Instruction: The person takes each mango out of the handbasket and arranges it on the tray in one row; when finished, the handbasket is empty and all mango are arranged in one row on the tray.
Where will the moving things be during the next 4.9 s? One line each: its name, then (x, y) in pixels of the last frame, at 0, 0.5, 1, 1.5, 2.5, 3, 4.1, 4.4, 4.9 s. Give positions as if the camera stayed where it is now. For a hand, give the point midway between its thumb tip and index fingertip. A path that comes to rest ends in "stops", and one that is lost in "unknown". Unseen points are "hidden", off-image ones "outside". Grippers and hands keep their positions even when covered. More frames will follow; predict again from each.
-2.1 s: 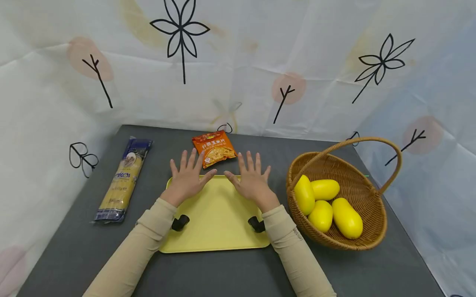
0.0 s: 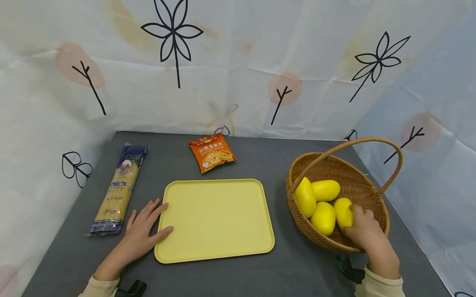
yellow mango: (345, 214) (345, 215) (348, 216) (353, 216) (316, 209) (259, 206) (255, 201) stops
right hand: (347, 218) (349, 218) (354, 218) (357, 219) (322, 224) (262, 214) (255, 206) stops

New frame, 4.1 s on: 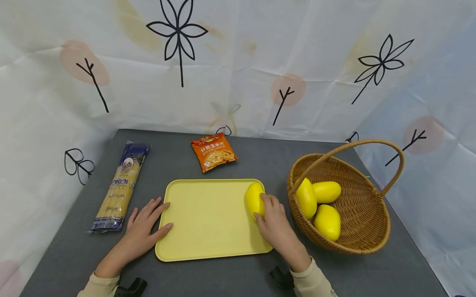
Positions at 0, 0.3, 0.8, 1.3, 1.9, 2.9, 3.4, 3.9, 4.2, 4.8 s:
yellow mango: (327, 223) (327, 223) (327, 223) (327, 223) (327, 223) (327, 221) (327, 220) (327, 220) (329, 221) (337, 217)
right hand: (257, 206) (258, 207) (258, 207) (273, 211) (333, 211) (325, 219) (326, 221) (328, 221) (330, 222) (338, 221)

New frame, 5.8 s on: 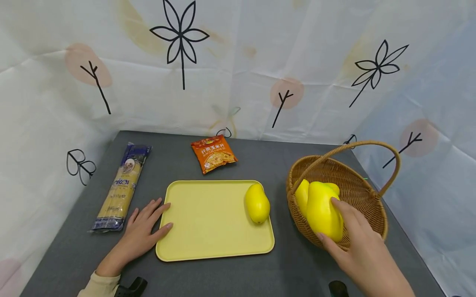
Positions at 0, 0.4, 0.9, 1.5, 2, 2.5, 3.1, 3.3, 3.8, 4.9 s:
yellow mango: (324, 212) (283, 206) (241, 206) (231, 211) (230, 212) (232, 208) stops
right hand: (323, 219) (282, 214) (242, 212) (229, 217) (229, 220) (231, 216) (233, 212) (233, 212) (235, 210) (310, 200)

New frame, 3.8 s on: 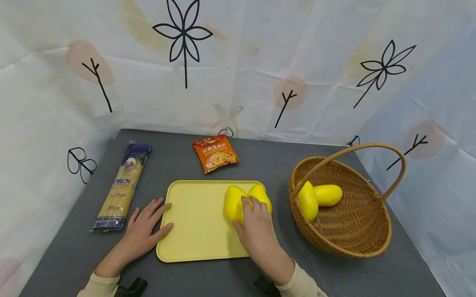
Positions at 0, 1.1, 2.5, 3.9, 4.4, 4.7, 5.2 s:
yellow mango: (308, 200) (308, 200) (308, 198) (325, 199) (291, 196) (268, 194) (247, 198)
right hand: (237, 212) (313, 202) (312, 201) (327, 200) (297, 197) (273, 196) (248, 201)

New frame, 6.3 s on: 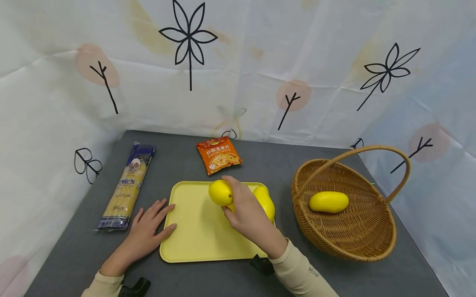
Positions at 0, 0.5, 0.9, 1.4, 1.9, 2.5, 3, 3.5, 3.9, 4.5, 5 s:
yellow mango: (223, 194) (215, 202) (214, 207) stops
right hand: (220, 194) (210, 201) (207, 214) (209, 221) (211, 220) (211, 220) (212, 220) (213, 221) (226, 214) (331, 198) (333, 195)

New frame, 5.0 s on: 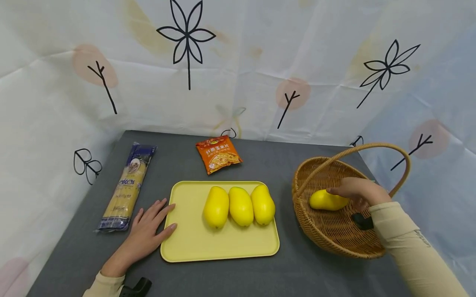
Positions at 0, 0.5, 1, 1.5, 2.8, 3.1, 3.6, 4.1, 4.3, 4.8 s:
yellow mango: (328, 200) (324, 204) (323, 205) (326, 203) (341, 211) (319, 212) (257, 206) (198, 206) (194, 201) (190, 198)
right hand: (334, 193) (317, 190) (315, 195) (320, 194) (335, 207) (309, 213) (253, 212) (191, 209) (184, 203) (180, 200)

